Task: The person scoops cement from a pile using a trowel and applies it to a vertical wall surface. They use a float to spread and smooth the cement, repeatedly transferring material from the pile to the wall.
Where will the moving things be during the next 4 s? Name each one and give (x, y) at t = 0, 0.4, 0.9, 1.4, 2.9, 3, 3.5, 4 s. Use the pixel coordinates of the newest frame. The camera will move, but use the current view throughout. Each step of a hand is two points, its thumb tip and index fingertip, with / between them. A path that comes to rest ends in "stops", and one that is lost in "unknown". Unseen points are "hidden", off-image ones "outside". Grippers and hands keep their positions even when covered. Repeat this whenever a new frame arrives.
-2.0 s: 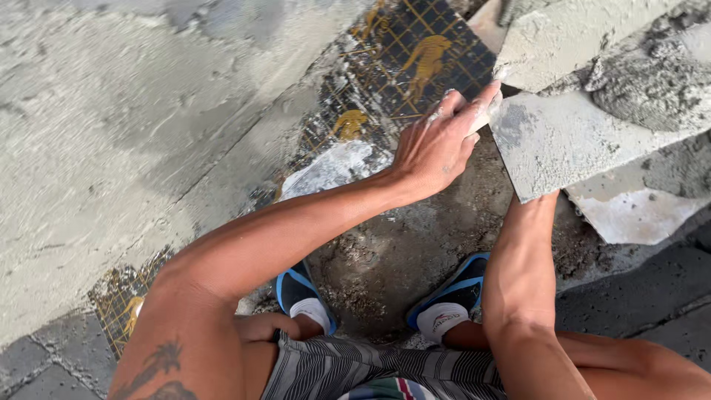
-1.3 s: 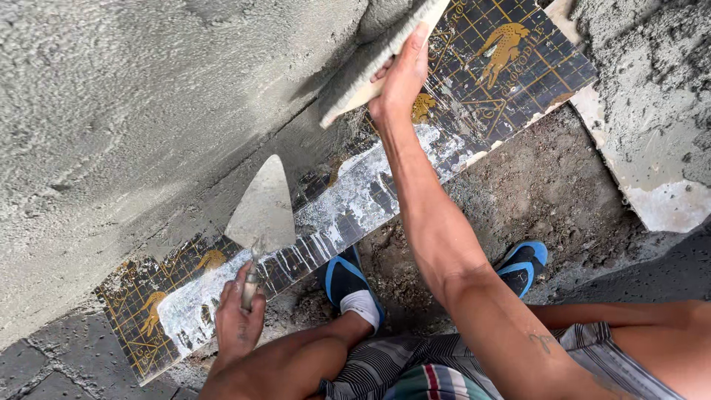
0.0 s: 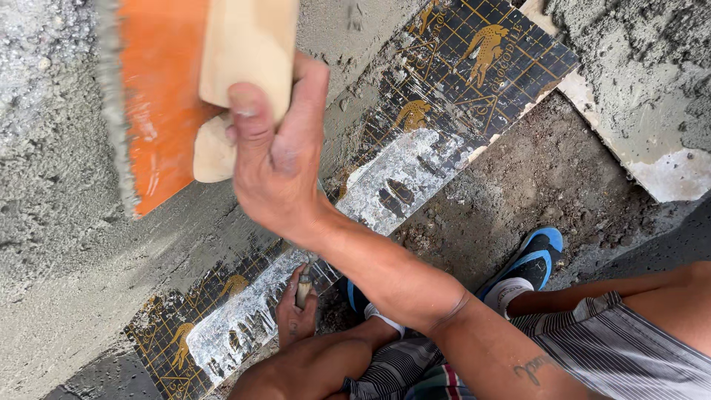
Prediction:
pointed metal trowel: (304, 283) (304, 204) (307, 230) (304, 248) (328, 241) (330, 244) (330, 232) (414, 79)
orange float with wooden handle: (200, 78) (78, 224) (358, 75) (337, 74) (340, 96) (329, 93) (209, 120) (577, 71)
left hand: (313, 291)/(303, 264) (297, 283)/(291, 251) (292, 298)/(288, 266) (298, 316)/(292, 288) (307, 302)/(308, 270) (309, 306)/(310, 275) (303, 294)/(303, 274) (364, 132)/(366, 103)
right hand: (244, 103)/(263, 75) (205, 265)/(215, 185) (385, 55)/(375, 57) (366, 65)/(359, 63) (358, 98)/(354, 96) (349, 97)/(346, 94) (229, 189)/(253, 151) (600, 76)/(589, 74)

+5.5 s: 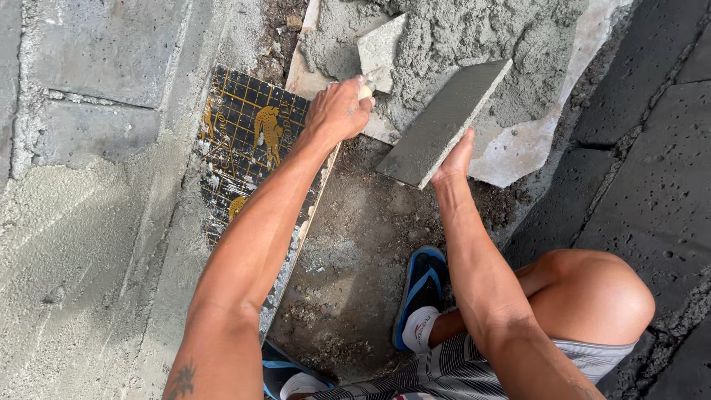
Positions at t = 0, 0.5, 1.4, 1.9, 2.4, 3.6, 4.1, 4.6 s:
pointed metal trowel: (378, 56) (384, 47) (202, 168) (172, 248) (180, 259) (204, 259) (212, 270) (215, 253)
orange float with wooden handle: (447, 122) (450, 86) (267, 159) (222, 150) (224, 153) (180, 160) (143, 168) (215, 157)
left hand: (369, 99)/(364, 81) (358, 117)/(357, 81) (219, 252)/(191, 232) (196, 315)/(191, 314) (201, 323)/(197, 321) (214, 323)/(212, 324) (215, 330)/(214, 328) (213, 305)/(207, 298)
right hand: (477, 106)/(443, 94) (472, 76)/(431, 61) (266, 147)/(234, 155) (227, 121)/(192, 130) (224, 125)/(190, 131) (193, 129)/(191, 141) (172, 123)/(166, 128) (258, 136)/(233, 124)

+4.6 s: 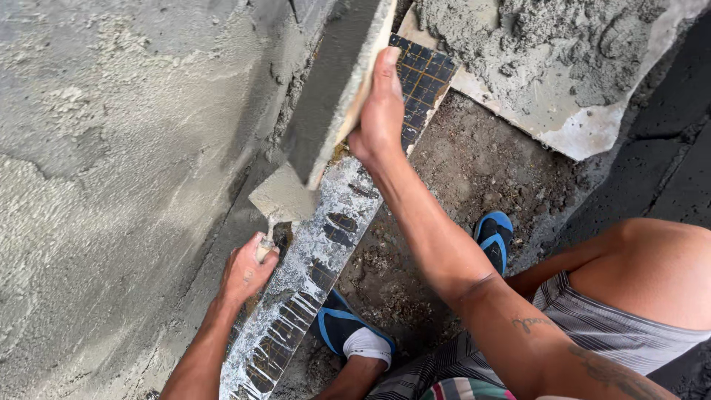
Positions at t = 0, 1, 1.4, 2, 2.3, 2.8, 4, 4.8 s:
pointed metal trowel: (282, 200) (475, 33) (500, 56) (444, 65) (336, 92) (261, 235) (301, 211) (303, 213)
orange float with wooden handle: (342, 78) (550, 126) (537, 122) (475, 90) (403, 109) (331, 102) (214, 98) (280, 123)
left hand: (274, 250)/(266, 245) (455, 48)/(437, 56) (484, 73)/(467, 67) (388, 137)/(393, 102) (326, 179)/(311, 146) (264, 303)/(248, 283) (289, 264)/(282, 249) (294, 258)/(290, 245)
right hand: (395, 57)/(364, 49) (572, 117)/(548, 100) (565, 118)/(537, 106) (453, 84)/(424, 80) (393, 102)/(369, 99) (339, 79)/(319, 75) (260, 50)/(255, 59) (326, 86)/(305, 74)

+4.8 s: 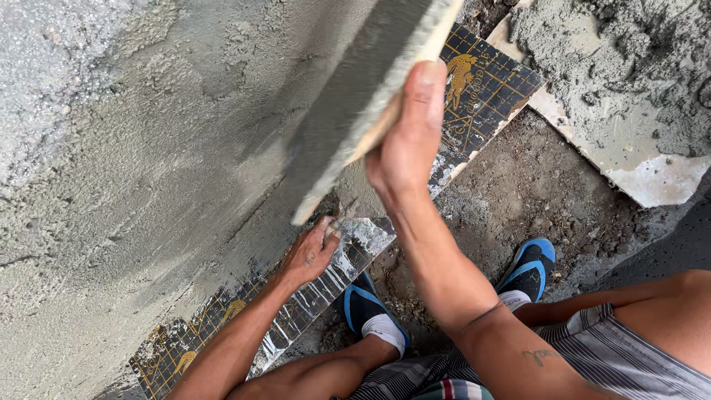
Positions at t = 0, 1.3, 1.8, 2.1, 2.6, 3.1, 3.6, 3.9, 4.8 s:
pointed metal trowel: (353, 194) (356, 212) (372, 184) (443, 70) (547, 30) (594, 37) (599, 70) (503, 38) (332, 191)
orange float with wooden handle: (372, 100) (297, 60) (270, 78) (579, 117) (604, 146) (593, 138) (594, 105) (542, 92) (333, 32)
left hand: (336, 233)/(333, 221) (336, 243)/(332, 232) (338, 229)/(336, 212) (405, 111)/(394, 98) (532, 48)/(521, 37) (551, 71)/(546, 55) (495, 116)/(531, 84) (441, 127)/(445, 83) (323, 257)/(314, 238)
right hand: (427, 73)/(407, 60) (355, 17)/(354, 15) (358, 134)/(347, 103) (613, 112)/(585, 110) (630, 151)/(602, 138) (614, 134)/(584, 120) (573, 96)/(546, 82) (537, 88)/(511, 74) outside

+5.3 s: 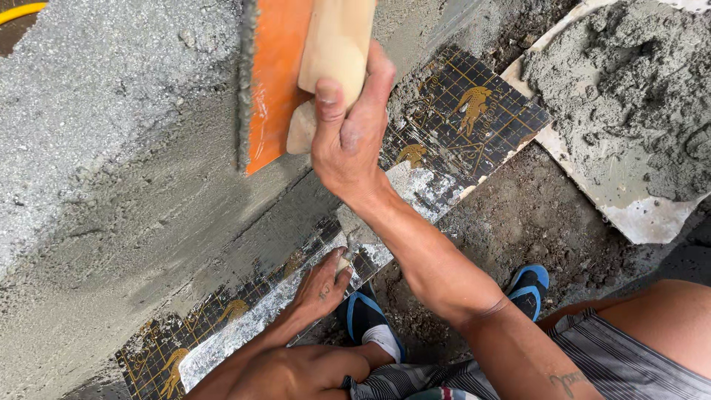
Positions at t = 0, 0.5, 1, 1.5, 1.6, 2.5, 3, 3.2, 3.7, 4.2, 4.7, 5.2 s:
pointed metal trowel: (358, 224) (358, 212) (355, 222) (372, 215) (373, 216) (373, 211) (366, 227) (359, 223) (464, 106) (525, 74) (588, 117) (539, 120)
orange float with wooden handle: (302, 61) (164, 157) (375, 79) (284, 92) (266, 93) (315, 100) (166, 142) (207, 238) (604, 193) (593, 196) (588, 198) (522, 160)
left hand: (347, 269)/(342, 248) (337, 279)/(338, 271) (338, 279)/(334, 264) (343, 279)/(339, 266) (345, 280)/(343, 270) (338, 277)/(334, 265) (343, 281)/(343, 271) (337, 274)/(332, 262) (426, 134)/(414, 124) (507, 85)/(494, 76) (560, 131)/(549, 126) (466, 183)/(479, 148)
right hand: (324, 92)/(359, 49) (269, 225)/(285, 171) (413, 75)/(407, 66) (309, 142)/(330, 109) (291, 153)/(314, 115) (348, 119)/(352, 102) (242, 223)/(257, 163) (280, 260)/(283, 207) (614, 211)/(591, 203) (610, 212)/(587, 207) (608, 211)/(588, 201) (509, 153)/(489, 145)

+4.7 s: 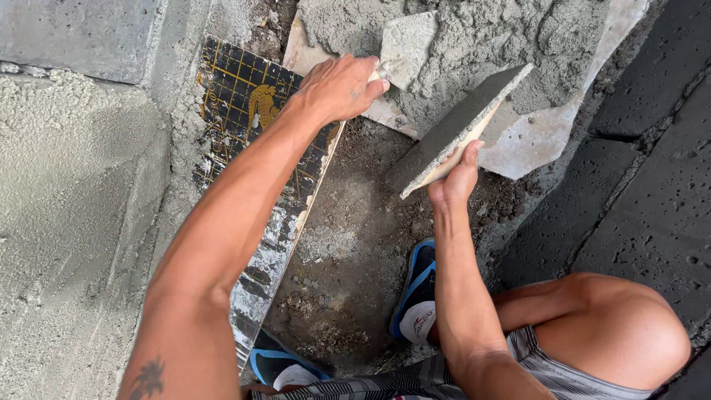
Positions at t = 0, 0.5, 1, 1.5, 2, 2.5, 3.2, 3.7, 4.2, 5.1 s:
pointed metal trowel: (404, 50) (301, 125) (196, 305) (222, 315) (229, 289) (220, 313) (230, 327) (223, 272) (228, 293) (248, 279)
orange float with wooden handle: (461, 131) (362, 130) (255, 166) (26, 297) outside (113, 294) outside outside (185, 165) outside
left hand: (379, 85)/(370, 78) (269, 225)/(256, 186) (204, 372)/(199, 350) (237, 374)/(243, 368) (240, 359)/(244, 346) (228, 349)/(235, 337) (234, 357)/(242, 341) (229, 340)/(235, 324) (229, 353)/(238, 336) (245, 337)/(247, 324)
right hand: (484, 139)/(463, 134) (342, 130)/(321, 126) (246, 180)/(233, 183) (34, 294)/(52, 262) outside (134, 311)/(143, 278) (9, 363)/(36, 300) outside (194, 141)/(188, 134) outside

